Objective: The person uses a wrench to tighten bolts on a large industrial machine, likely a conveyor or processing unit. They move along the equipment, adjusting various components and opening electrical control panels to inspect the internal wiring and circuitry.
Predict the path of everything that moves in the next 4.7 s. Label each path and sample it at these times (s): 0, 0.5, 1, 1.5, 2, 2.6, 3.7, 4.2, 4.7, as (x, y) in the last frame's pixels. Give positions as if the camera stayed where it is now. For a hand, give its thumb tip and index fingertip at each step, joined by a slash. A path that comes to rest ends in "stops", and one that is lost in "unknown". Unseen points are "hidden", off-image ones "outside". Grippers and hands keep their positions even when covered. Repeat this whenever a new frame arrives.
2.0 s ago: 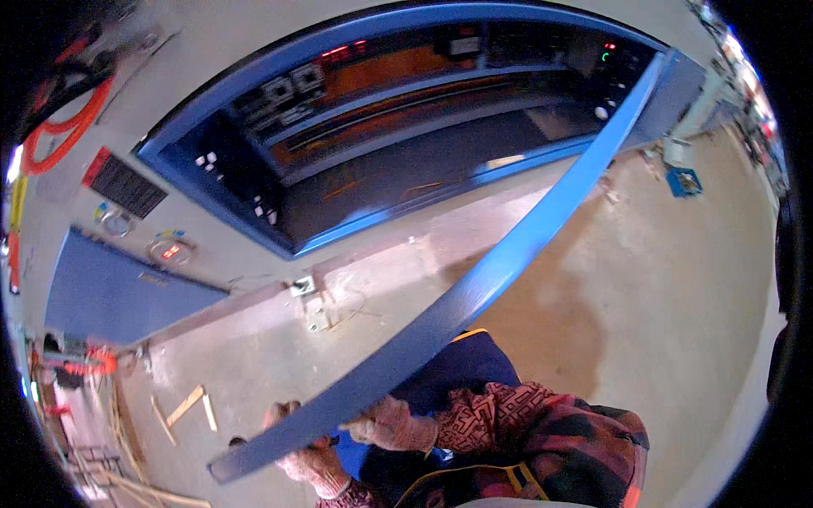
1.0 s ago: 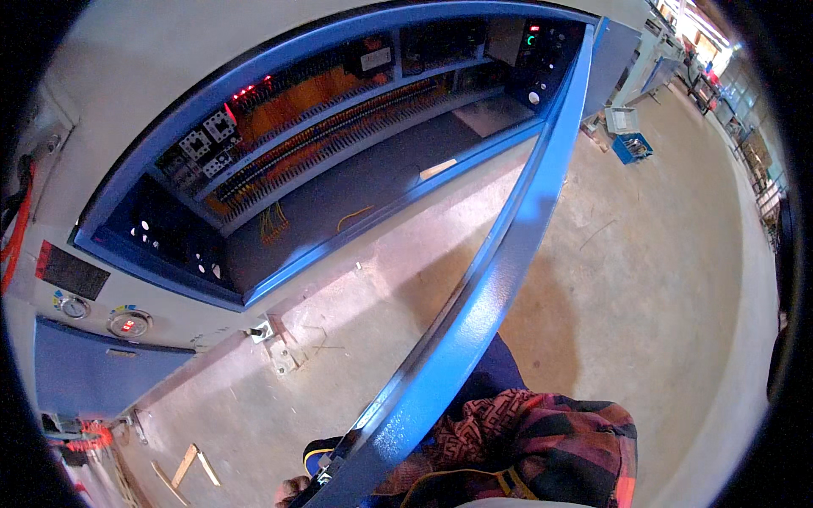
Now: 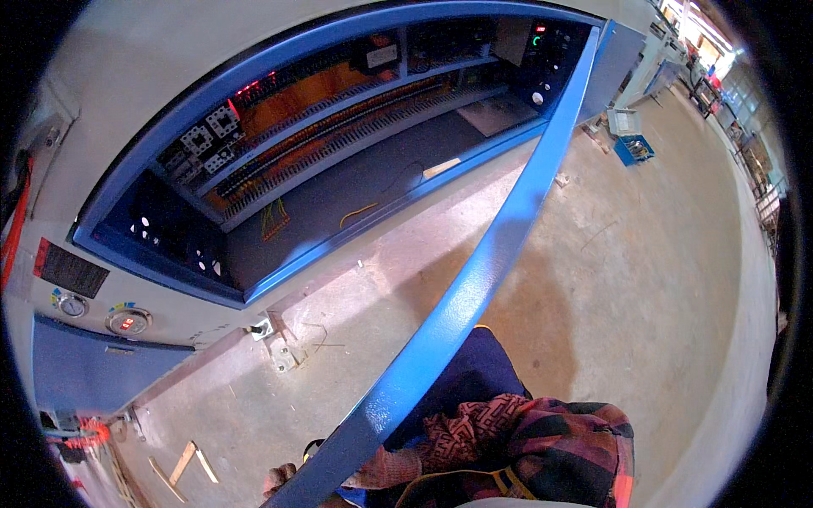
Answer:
small metal wrench: hidden hidden hidden hidden (271, 494) (347, 447) (344, 455) (418, 446) hidden
blue cabinet door with yellow warning sticker: (464, 305) (481, 322) (477, 316) (475, 317) (378, 276) (349, 149) (440, 154) stops
left hand: (286, 477)/(280, 486) (293, 469)/(279, 479) (292, 474)/(273, 483) (285, 472)/(271, 480) (287, 463)/(273, 458) (361, 441)/(369, 440) (359, 450)/(373, 443) (443, 454)/(444, 445) outside
right hand: (332, 482)/(312, 476) (329, 481)/(307, 471) (338, 477)/(317, 473) (335, 477)/(313, 473) (296, 442)/(279, 434) (208, 268)/(215, 283) (223, 300)/(244, 294) (368, 453)/(384, 435) outside

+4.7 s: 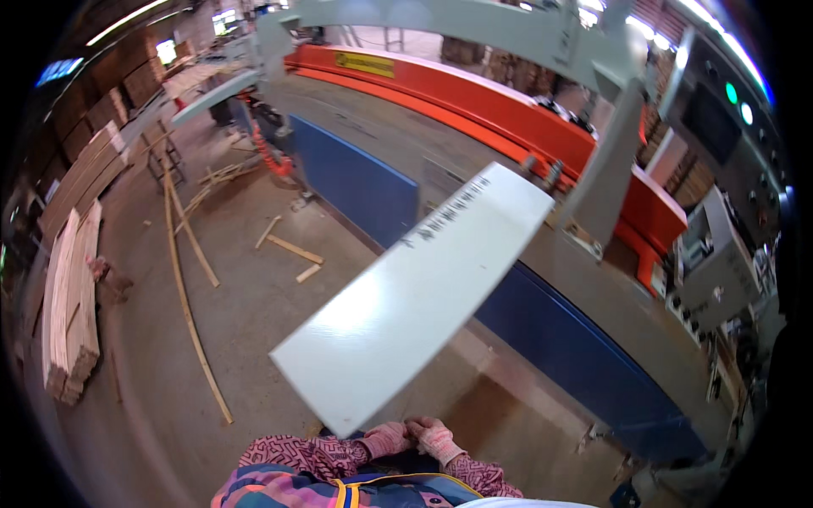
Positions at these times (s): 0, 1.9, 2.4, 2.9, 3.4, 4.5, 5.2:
small metal wrench: hidden (208, 213) (220, 196) (234, 187) (301, 225) (334, 231) (306, 244)
plain blue access door with latch: (352, 180) (352, 180) (352, 180) (352, 180) (352, 180) (369, 193) (322, 211)
left hand: (415, 441)/(407, 435) (203, 214)/(205, 222) (219, 196)/(216, 204) (231, 192)/(226, 195) (300, 229)/(297, 236) (335, 237)/(336, 243) (314, 245)/(319, 245)
right hand: (409, 427)/(405, 421) (265, 195)/(263, 198) (272, 179)/(275, 184) (317, 253)/(321, 261) (393, 254)/(397, 264) (393, 245)/(397, 249) (338, 273)/(338, 276)

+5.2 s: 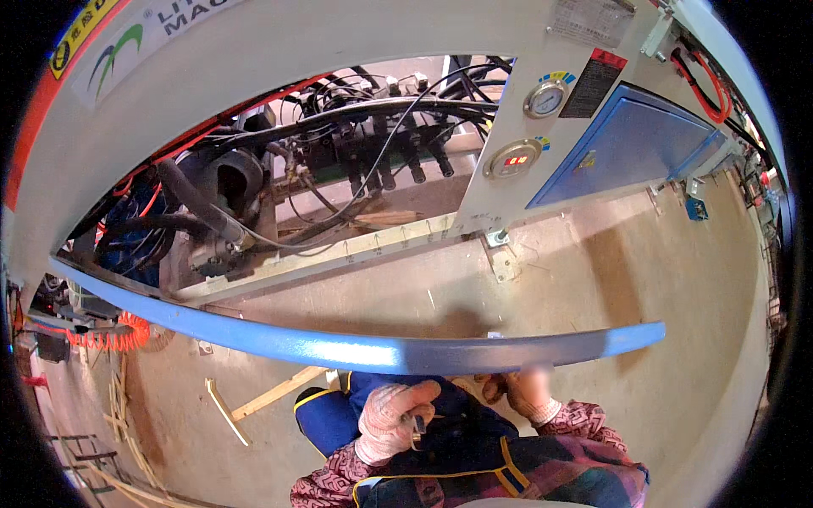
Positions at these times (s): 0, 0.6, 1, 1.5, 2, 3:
small metal wrench: (417, 428) (403, 438) (403, 425) (389, 399) (397, 356) (456, 465)
plain blue access door with latch: (343, 351) (323, 370) (329, 211) (307, 173) (338, 159) (306, 108)
left hand: (432, 408)/(429, 392) (413, 427)/(418, 405) (420, 413)/(421, 396) (411, 388)/(412, 379) (419, 346)/(423, 345) (525, 473)/(527, 472)
right hand: (497, 364)/(488, 365) (495, 372)/(490, 379) (481, 234)/(475, 241) (469, 178)/(460, 188) (454, 187)/(450, 199) (476, 482)/(465, 468)

